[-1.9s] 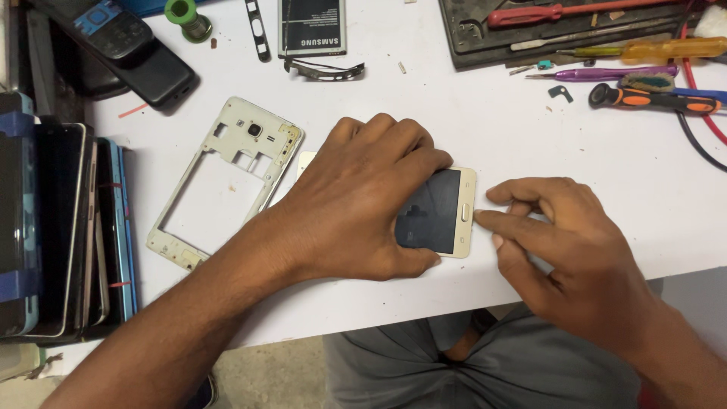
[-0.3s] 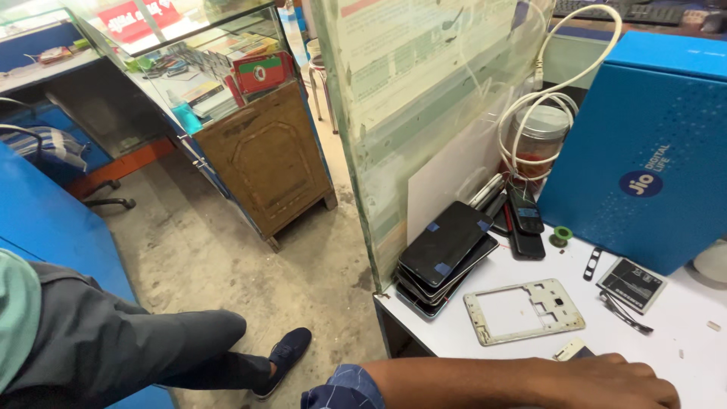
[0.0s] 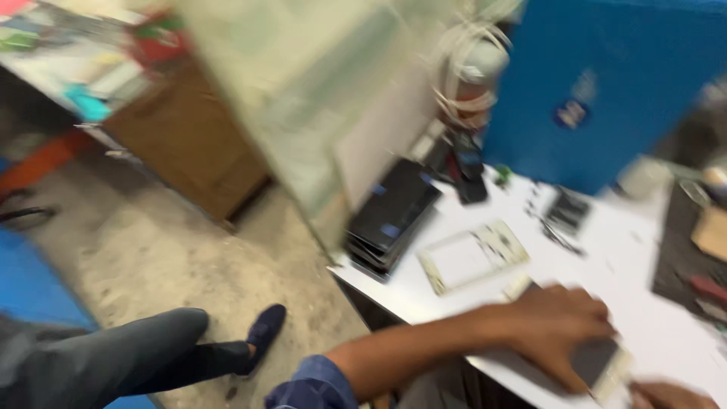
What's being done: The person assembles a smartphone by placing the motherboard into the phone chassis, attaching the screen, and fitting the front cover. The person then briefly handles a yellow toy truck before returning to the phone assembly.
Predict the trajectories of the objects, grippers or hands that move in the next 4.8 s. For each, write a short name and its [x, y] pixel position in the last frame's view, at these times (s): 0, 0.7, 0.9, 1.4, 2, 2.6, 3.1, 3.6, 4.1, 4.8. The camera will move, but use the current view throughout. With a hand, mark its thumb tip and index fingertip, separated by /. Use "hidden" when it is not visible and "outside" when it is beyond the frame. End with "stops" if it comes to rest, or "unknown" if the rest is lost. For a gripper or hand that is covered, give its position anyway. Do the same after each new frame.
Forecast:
gold smartphone with exposed circuit board: [571, 342] [551, 332] [546, 335] [543, 335] [554, 325] [550, 329] [553, 331] [554, 340] [552, 337] [556, 344]
left hand: [579, 391]/[616, 337] [569, 391]/[601, 330] [570, 389]/[601, 329] [569, 394]/[600, 330] [518, 350]/[536, 293] [493, 344]/[495, 319] [512, 347]/[525, 314] [523, 347]/[546, 304] [526, 353]/[552, 308] [526, 356]/[553, 310]

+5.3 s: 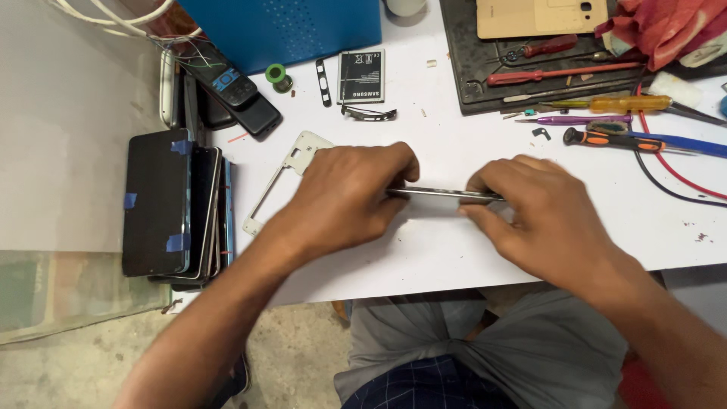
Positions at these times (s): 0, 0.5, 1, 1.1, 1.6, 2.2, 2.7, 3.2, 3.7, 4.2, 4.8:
gold smartphone with exposed circuit board: [437, 193] [448, 216] [449, 218] [450, 218] [449, 220] [450, 218] [447, 218] [456, 210] [457, 204] [469, 206] [463, 201]
left hand: [398, 201]/[403, 181] [421, 233]/[422, 224] [419, 253]/[428, 169] [418, 252]/[428, 169] [422, 272]/[428, 170] [393, 238]/[409, 210] [389, 244]/[408, 207] [394, 210]/[399, 165] [389, 222]/[404, 192] [390, 206]/[401, 180] [399, 217]/[413, 200]
right hand: [466, 214]/[475, 194] [488, 245]/[487, 224] [479, 257]/[487, 227] [480, 260]/[487, 228] [488, 265]/[490, 234] [512, 265]/[493, 237] [498, 264]/[486, 223] [478, 270]/[493, 202] [480, 264]/[492, 205] [507, 255]/[511, 195] [454, 248]/[446, 202]

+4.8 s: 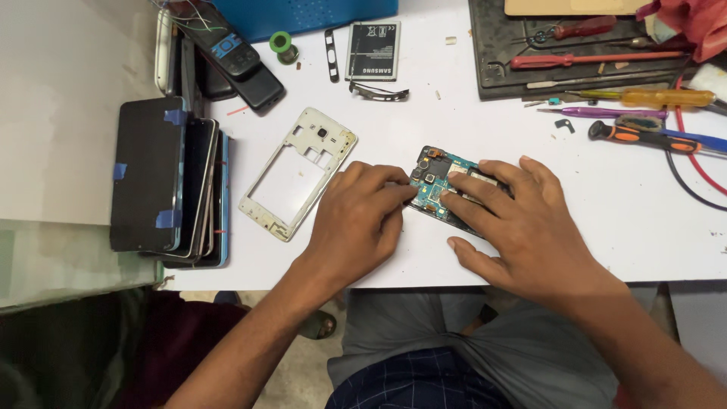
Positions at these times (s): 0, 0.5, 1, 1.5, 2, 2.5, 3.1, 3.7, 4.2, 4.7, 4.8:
gold smartphone with exposed circuit board: [468, 195] [462, 193] [466, 176] [459, 174] [466, 174] [466, 182] [471, 196] [464, 207] [458, 237] [451, 233] [451, 233]
left hand: [398, 207]/[414, 191] [396, 216]/[413, 194] [424, 211]/[430, 196] [426, 203]/[430, 182] [431, 199]/[438, 171] [431, 202]/[437, 172] [424, 213]/[432, 179] [415, 193]/[419, 154] [404, 213]/[397, 198] [415, 191]/[413, 177] [418, 190]/[414, 176]
right hand: [454, 245]/[449, 195] [455, 242]/[451, 199] [460, 217]/[466, 178] [456, 206]/[458, 166] [463, 211]/[464, 172] [457, 223]/[454, 181] [464, 233]/[465, 175] [450, 238]/[461, 188] [464, 216]/[473, 197] [478, 225]/[486, 210] [478, 224]/[487, 211]

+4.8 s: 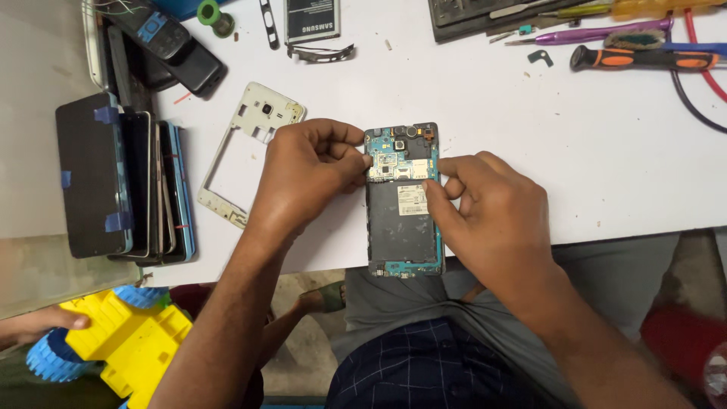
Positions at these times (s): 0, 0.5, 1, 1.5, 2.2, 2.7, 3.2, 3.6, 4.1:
gold smartphone with exposed circuit board: [403, 200] [408, 197] [409, 196] [407, 198] [438, 184] [434, 158] [438, 157] [425, 169] [425, 169]
white phone mid-frame: [251, 157] [251, 157] [251, 157] [251, 157] [251, 157] [251, 157] [244, 145] [375, 123] [442, 118]
left hand: [363, 158]/[361, 142] [366, 156]/[361, 142] [363, 156]/[362, 143] [365, 162]/[359, 147] [372, 151]/[357, 130] [304, 152]/[259, 103] [279, 153]/[196, 94] [337, 84]/[360, 95] [374, 126]/[405, 120]
right hand: [430, 187]/[439, 171] [434, 186]/[440, 170] [433, 186]/[441, 171] [433, 188]/[439, 174] [453, 172]/[466, 131] [438, 205]/[461, 130] [447, 210]/[469, 127] [401, 218]/[431, 123] [436, 212]/[466, 103]

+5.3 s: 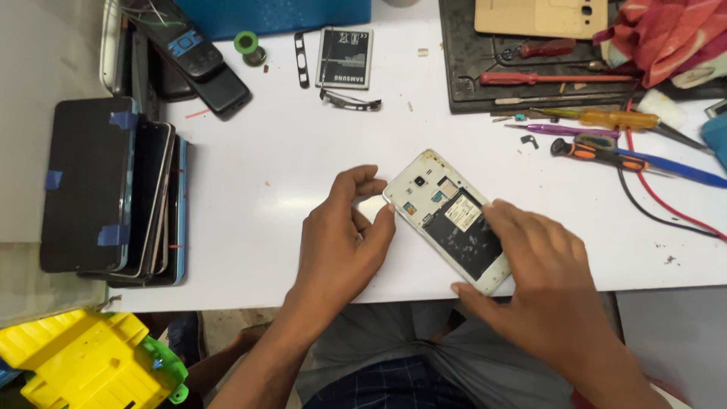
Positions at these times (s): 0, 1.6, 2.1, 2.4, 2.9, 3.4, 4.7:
gold smartphone with exposed circuit board: [453, 222] [441, 240] [435, 235] [434, 234] [395, 228] [240, 181] [240, 181]
white phone mid-frame: [451, 218] [438, 233] [433, 230] [433, 231] [394, 224] [241, 179] [241, 179]
yellow toy truck with blue wheels: [89, 361] [89, 361] [89, 361] [89, 361] [89, 361] [89, 361] [395, 280]
left hand: [387, 212]/[369, 172] [426, 229]/[423, 216] [414, 275]/[393, 241] [421, 323]/[402, 285] [380, 309]/[360, 274] [186, 328]/[139, 312] [291, 388]/[176, 318]
right hand: [464, 289]/[493, 207] [461, 245]/[477, 231] [455, 249]/[478, 233] [463, 258]/[478, 228] [416, 268]/[425, 231] [281, 303]/[277, 235] [422, 296]/[402, 235]

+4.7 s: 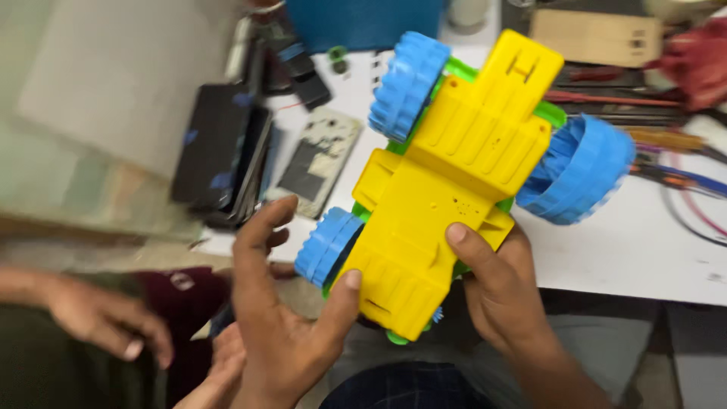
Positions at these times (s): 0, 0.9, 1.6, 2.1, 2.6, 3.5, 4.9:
yellow toy truck with blue wheels: [437, 199] [483, 165] [514, 159] [498, 167] [491, 176] [478, 173] [439, 141]
left hand: [346, 282]/[278, 208] [413, 252]/[376, 142] [444, 251]/[436, 129] [447, 257]/[402, 143] [432, 266]/[402, 154] [419, 259]/[396, 153] [427, 248]/[392, 160]
right hand: [457, 231]/[445, 192] [580, 257]/[575, 228] [673, 213]/[636, 197] [691, 211]/[660, 192] [695, 222]/[661, 208] [661, 223]/[639, 218] [598, 62]/[600, 44]

